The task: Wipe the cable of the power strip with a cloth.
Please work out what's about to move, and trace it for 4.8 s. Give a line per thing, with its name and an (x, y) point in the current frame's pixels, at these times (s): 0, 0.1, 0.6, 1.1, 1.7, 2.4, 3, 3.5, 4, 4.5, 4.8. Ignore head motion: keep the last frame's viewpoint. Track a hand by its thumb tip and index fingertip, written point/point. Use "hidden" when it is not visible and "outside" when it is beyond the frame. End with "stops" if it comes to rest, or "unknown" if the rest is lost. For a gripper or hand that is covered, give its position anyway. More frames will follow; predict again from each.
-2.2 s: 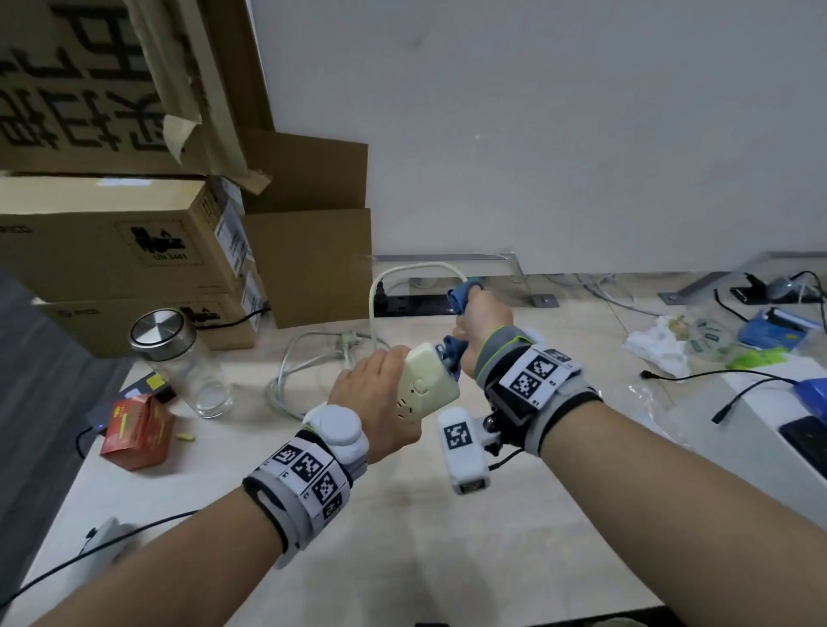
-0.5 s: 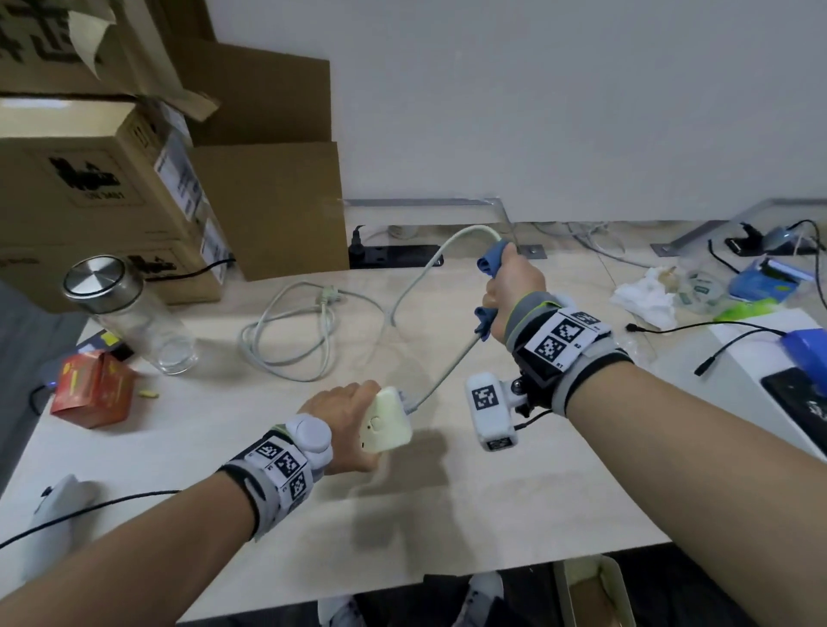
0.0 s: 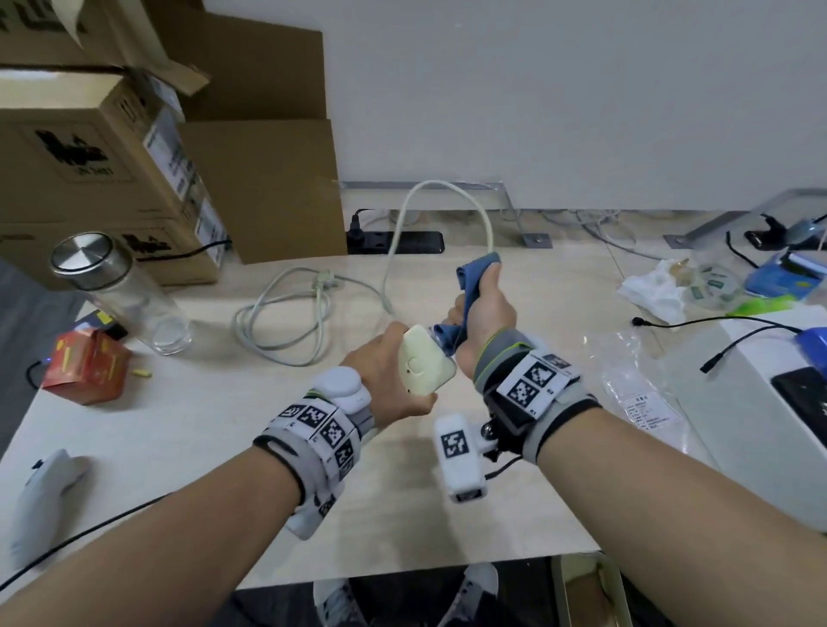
white power strip with cable: (421, 363) (423, 366) (376, 425) (338, 455) (263, 453) (232, 438) (420, 235) (266, 467) (230, 435) (289, 442) (275, 441)
blue cloth: (465, 297) (463, 297) (478, 282) (470, 282) (470, 292) (563, 221) (505, 247) (547, 241) (515, 236) (542, 228) (606, 207)
left hand: (434, 400)/(412, 344) (434, 402)/(413, 347) (368, 455)/(368, 394) (342, 487)/(340, 435) (454, 351)/(459, 367) (392, 335)/(403, 350) (476, 270)/(455, 318) (392, 279)/(361, 319) (455, 281)/(461, 278) (440, 262)/(402, 280) (374, 240)/(346, 257)
right hand: (488, 265)/(457, 291) (478, 263)/(448, 297) (490, 249)/(493, 271) (473, 224)/(479, 264) (477, 241)/(471, 277) (605, 159)/(573, 192) (533, 185)/(514, 226) (586, 177)/(557, 214) (558, 177)/(524, 210) (583, 162)/(555, 196) (646, 155)/(603, 185)

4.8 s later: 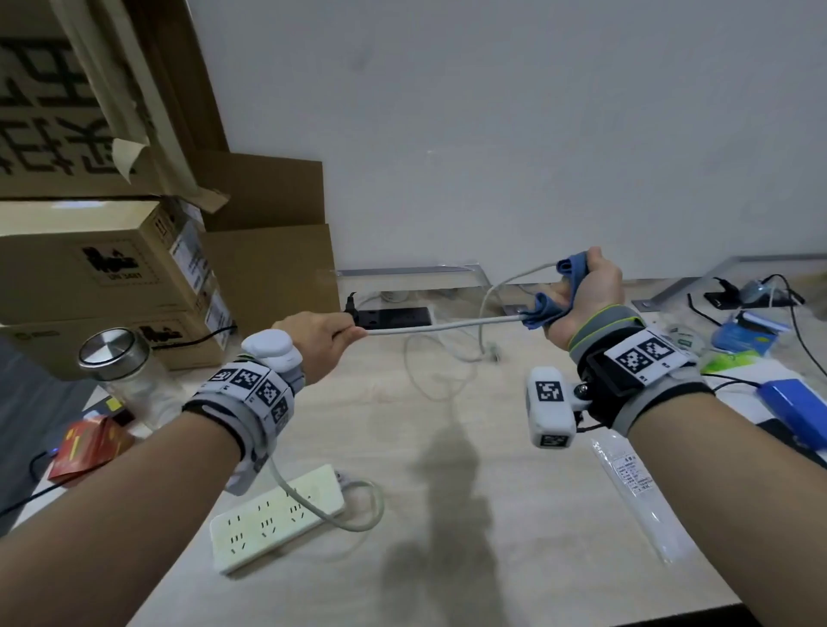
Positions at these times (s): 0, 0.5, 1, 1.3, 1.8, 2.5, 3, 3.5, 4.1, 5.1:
white power strip with cable: (278, 518) (332, 523) (281, 522) (278, 518) (336, 516) (291, 515) (292, 515) (303, 521) (276, 517) (291, 521)
blue cloth: (558, 291) (501, 304) (495, 305) (535, 300) (503, 310) (508, 308) (489, 307) (476, 302) (482, 315) (470, 305)
left hand: (367, 326)/(343, 341) (451, 333)/(463, 345) (424, 326)/(394, 342) (376, 330)/(342, 349) (461, 327)/(448, 360) (413, 377)/(406, 379) (443, 343)/(420, 365) (444, 342)/(445, 358) (399, 358)/(376, 381) (444, 346)/(426, 366)
right hand: (582, 250)/(552, 274) (523, 251)/(521, 295) (516, 258)/(511, 284) (556, 261)/(546, 282) (517, 277)/(532, 300) (514, 284)/(531, 296) (498, 279)/(495, 282) (502, 257)/(500, 291) (503, 272)/(500, 297) (499, 267)/(499, 299)

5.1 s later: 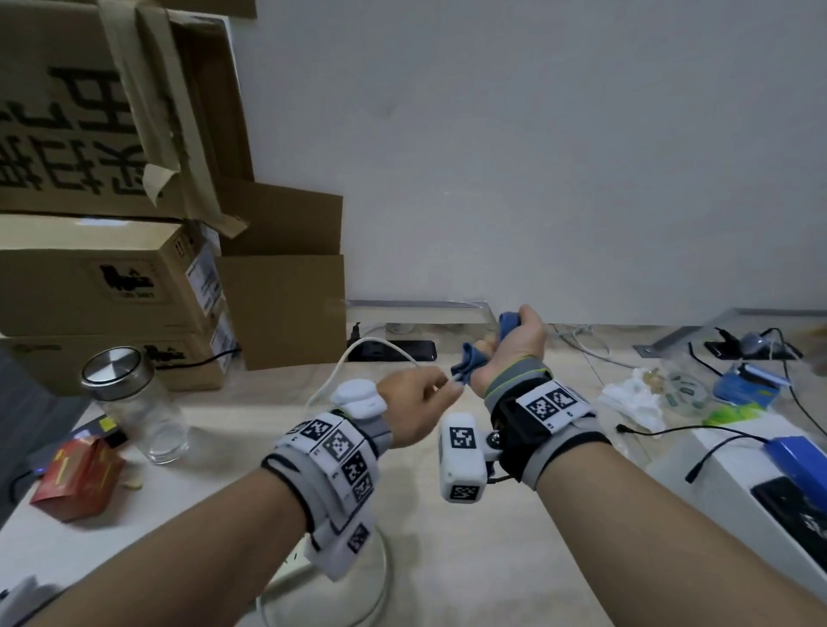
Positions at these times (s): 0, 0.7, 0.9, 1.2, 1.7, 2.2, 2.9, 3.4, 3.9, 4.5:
white power strip with cable: (292, 566) (282, 562) (287, 577) (296, 560) (290, 565) (303, 579) (313, 591) (330, 568) (320, 595) (311, 580)
blue cloth: (486, 346) (468, 364) (461, 361) (469, 360) (441, 382) (445, 432) (482, 343) (472, 364) (497, 361) (456, 369)
left hand: (459, 386)/(439, 405) (425, 414)/(398, 424) (446, 392)/(422, 417) (421, 423)/(382, 441) (414, 391)/(419, 406) (394, 391)/(412, 390) (436, 376)/(444, 386) (469, 383)/(468, 389) (454, 379)/(466, 410) (452, 391)/(451, 421)
right hand: (515, 310)/(517, 343) (481, 319)/(473, 340) (471, 310)/(455, 337) (486, 307)/(475, 329) (439, 332)/(427, 363) (432, 407)/(428, 419) (493, 330)/(483, 320) (480, 330)/(463, 359) (518, 319)/(489, 337) (464, 378)/(459, 366)

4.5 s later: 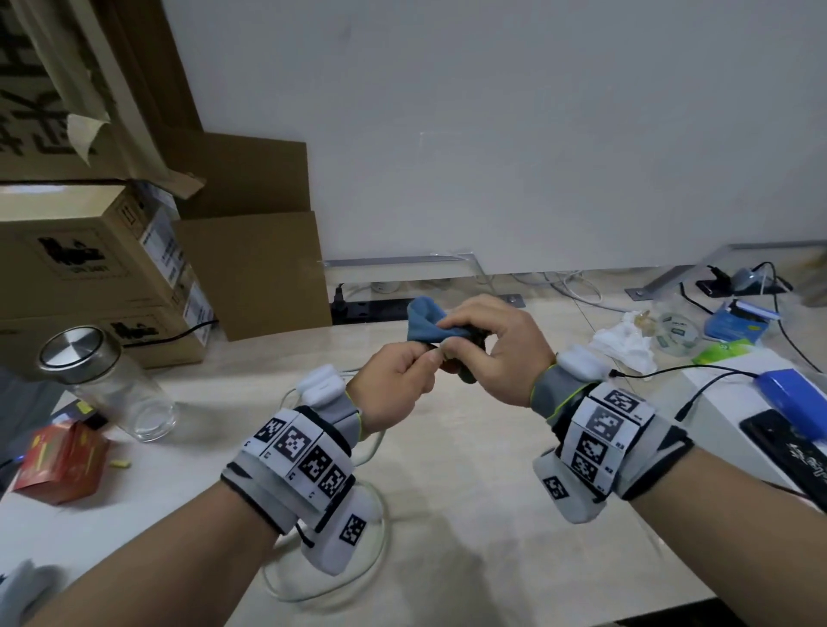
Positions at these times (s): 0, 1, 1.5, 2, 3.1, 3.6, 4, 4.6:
white power strip with cable: (297, 549) (308, 557) (319, 558) (313, 571) (305, 562) (314, 564) (311, 563) (304, 567)
blue cloth: (437, 326) (504, 306) (463, 323) (472, 311) (480, 315) (475, 322) (466, 317) (500, 308)
left hand: (434, 348)/(435, 380) (426, 341)/(445, 352) (456, 348)/(450, 383) (448, 357)/(450, 375) (441, 340)/(456, 363) (449, 349)/(455, 372) (442, 337)/(442, 359) (446, 342)/(448, 358)
right hand: (446, 334)/(440, 322) (561, 257)/(515, 280) (455, 303)/(446, 290) (490, 277)/(441, 302) (484, 296)/(461, 312) (468, 295)/(448, 330) (447, 298)/(437, 313) (505, 280)/(482, 284)

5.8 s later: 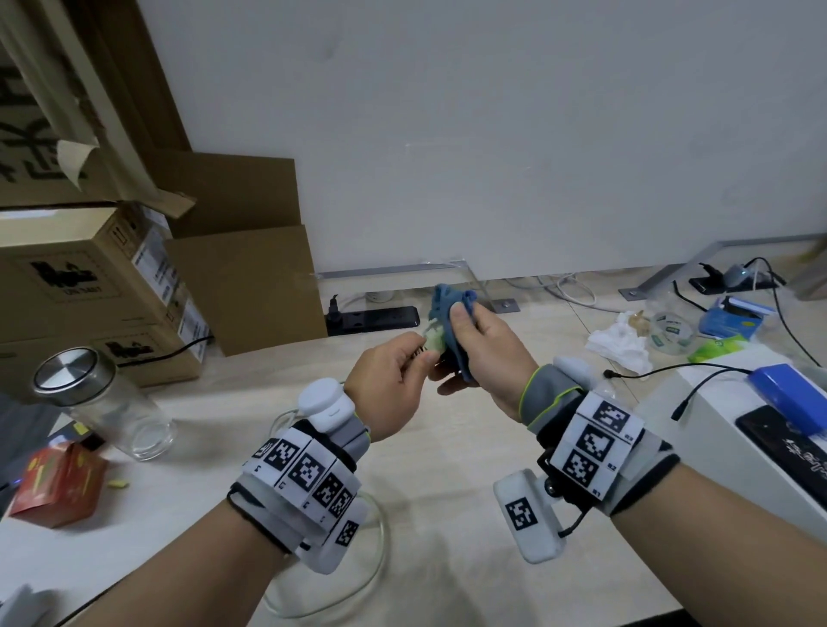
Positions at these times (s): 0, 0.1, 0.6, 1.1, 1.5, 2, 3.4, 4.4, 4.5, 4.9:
white power strip with cable: (300, 579) (300, 582) (298, 588) (299, 585) (296, 585) (297, 586) (296, 582) (306, 558) (299, 556) (266, 539)
blue cloth: (452, 326) (446, 319) (457, 328) (457, 313) (453, 317) (449, 317) (453, 320) (431, 382) (420, 409) (385, 474)
left hand: (432, 351)/(427, 370) (435, 352)/(430, 365) (428, 341)/(428, 360) (438, 342)/(431, 365) (424, 344)/(421, 364) (432, 348)/(425, 366) (405, 338)/(411, 370) (391, 396)/(396, 398) (372, 417)/(375, 417) (281, 502)/(269, 467)
right hand: (447, 306)/(432, 323) (438, 318)/(433, 314) (463, 301)/(435, 307) (457, 306)/(439, 306) (447, 303)/(428, 312) (450, 300)/(433, 310) (459, 285)/(430, 312) (431, 377)/(441, 386) (419, 404)/(430, 412) (382, 471)/(397, 475)

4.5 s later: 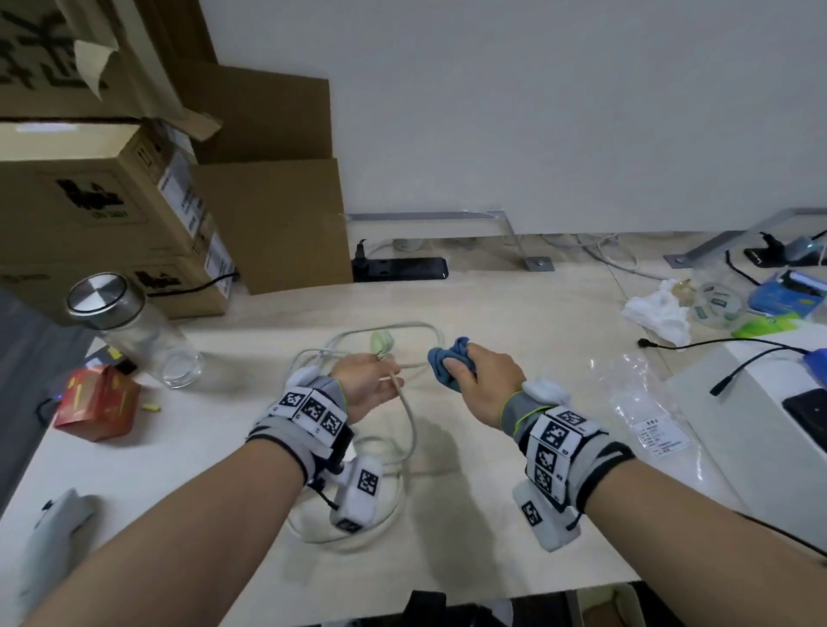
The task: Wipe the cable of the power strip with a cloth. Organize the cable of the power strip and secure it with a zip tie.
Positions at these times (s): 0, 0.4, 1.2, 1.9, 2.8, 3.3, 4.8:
white power strip with cable: (323, 491) (291, 472) (367, 462) (193, 493) stops
blue cloth: (450, 362) (408, 422) (429, 435) (261, 420) (236, 420) (224, 456) (153, 456)
left hand: (399, 366)/(401, 366) (306, 440)/(294, 405) (363, 502)/(359, 427) (249, 411)/(248, 416) (204, 421)/(188, 430) (222, 469)/(235, 464) (195, 481)/(187, 469)
right hand: (449, 357)/(459, 366) (406, 419)/(419, 424) (426, 432)/(436, 429) (234, 430)/(268, 385) (272, 400)/(277, 415) (208, 428)/(226, 439) (238, 454)/(240, 456)

